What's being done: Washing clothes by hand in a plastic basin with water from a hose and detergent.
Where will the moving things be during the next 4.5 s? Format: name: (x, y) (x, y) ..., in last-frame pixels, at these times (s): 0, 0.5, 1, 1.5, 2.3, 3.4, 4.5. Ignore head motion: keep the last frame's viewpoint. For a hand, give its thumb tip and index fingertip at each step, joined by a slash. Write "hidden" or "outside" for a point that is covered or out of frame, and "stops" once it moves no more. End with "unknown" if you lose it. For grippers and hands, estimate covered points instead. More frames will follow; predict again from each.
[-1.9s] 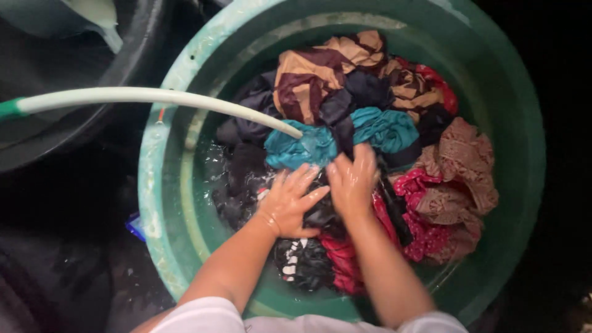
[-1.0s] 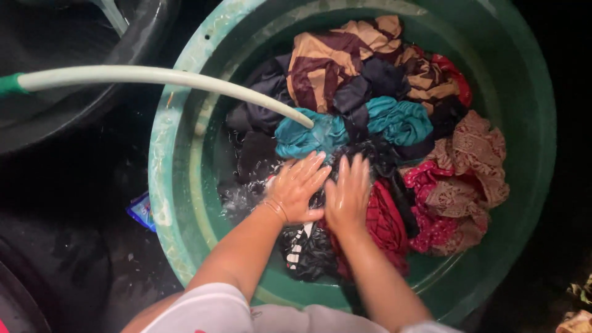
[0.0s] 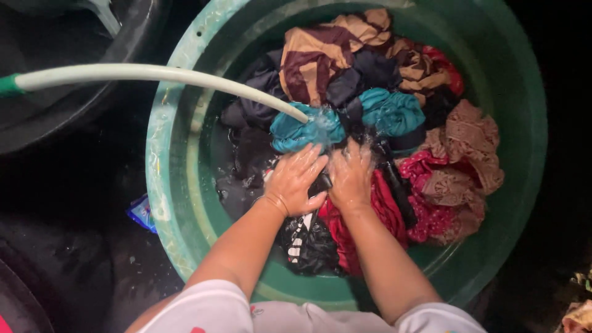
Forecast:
black garment: (338, 168) (338, 151) (338, 145) (340, 143) (355, 170) (324, 170) (327, 156)
left hand: (323, 194)/(324, 156) (334, 206)/(325, 148) (325, 203)/(321, 140) (325, 200)/(319, 143) (357, 158)/(353, 150) (314, 160)/(282, 112) (313, 161)/(293, 140)
right hand: (330, 161)/(335, 152) (337, 161)/(342, 154) (326, 173)/(337, 145) (335, 143)/(342, 135) (376, 143)/(367, 151) (344, 162)/(362, 147) (326, 168)/(335, 145)

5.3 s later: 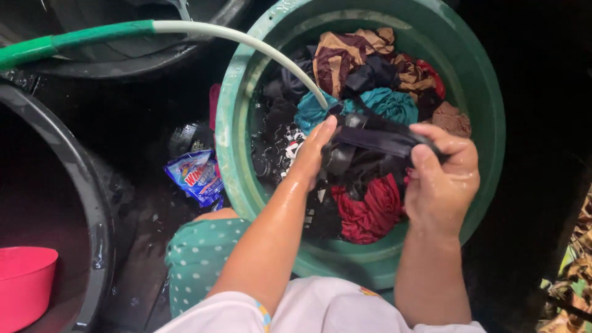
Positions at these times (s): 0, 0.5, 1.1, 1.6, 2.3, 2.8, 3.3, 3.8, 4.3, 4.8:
black garment: (370, 146) (363, 142) (388, 166) (349, 153) (361, 146) (346, 143) (393, 139) (384, 142) (405, 153) (384, 156)
left hand: (329, 119)/(340, 120) (350, 126)/(360, 132) (361, 130)/(355, 113) (340, 141)/(332, 129) (355, 165)/(352, 146) (318, 110)/(322, 108) (390, 170)/(389, 133) (381, 128)/(393, 117) (347, 131)/(349, 119) (389, 135)/(387, 125)
right hand: (417, 151)/(438, 147) (414, 166)/(420, 156) (418, 162)/(422, 148) (351, 175)/(365, 162) (403, 166)/(409, 157) (374, 154)/(377, 145) (417, 140)/(418, 138) (396, 167)/(391, 143) (468, 163)/(470, 156) (419, 174)/(424, 159)

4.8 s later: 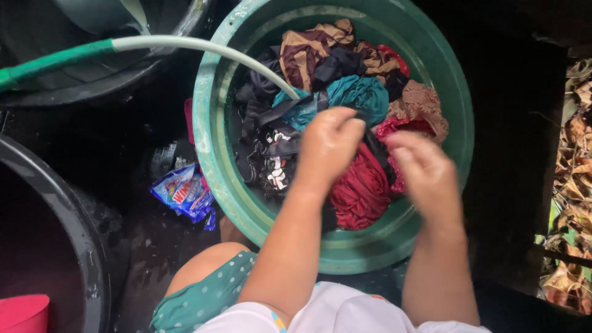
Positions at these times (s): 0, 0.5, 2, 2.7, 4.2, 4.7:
black garment: (356, 143) (371, 138) (333, 149) (325, 133) (368, 142) (373, 151)
left hand: (357, 123)/(354, 114) (362, 157)/(362, 129) (285, 125)/(287, 123) (325, 128)/(326, 120) (356, 157)/(357, 137) (367, 180)/(381, 161)
right hand: (394, 155)/(396, 140) (389, 133)/(379, 126) (370, 174)/(370, 173) (336, 164)/(348, 134) (370, 130)/(353, 119) (354, 143)/(347, 137)

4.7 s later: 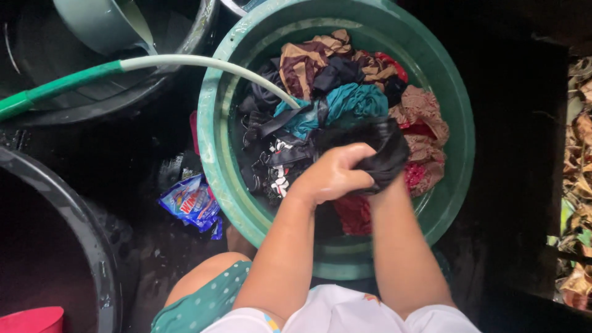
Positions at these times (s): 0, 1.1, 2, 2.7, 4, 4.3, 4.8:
black garment: (375, 153) (321, 141) (315, 161) (317, 162) (314, 128) (328, 115) (310, 155)
left hand: (368, 181)/(382, 162) (330, 182)/(311, 130) (319, 175)/(303, 151) (320, 172)/(302, 148) (436, 135)/(419, 134) (304, 118)/(296, 102) (318, 183)/(303, 151)
right hand: (356, 145)/(349, 139) (320, 147)/(328, 126) (318, 150)/(328, 139) (318, 178)/(328, 155) (342, 108)/(347, 87) (337, 140)/(352, 110) (320, 181)/(318, 162)

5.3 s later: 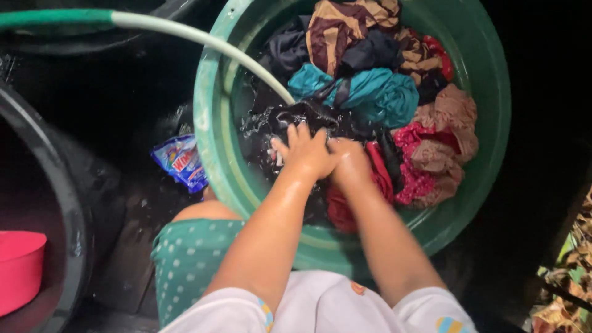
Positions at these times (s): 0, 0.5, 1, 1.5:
black garment: (314, 128) (355, 103) (376, 137) (351, 139)
left hand: (337, 156)/(322, 130) (317, 95)/(366, 98) (373, 130)/(398, 125) (375, 137)/(371, 118)
right hand: (331, 153)/(335, 139) (367, 120)/(379, 92) (436, 105)/(384, 68) (323, 122)/(340, 110)

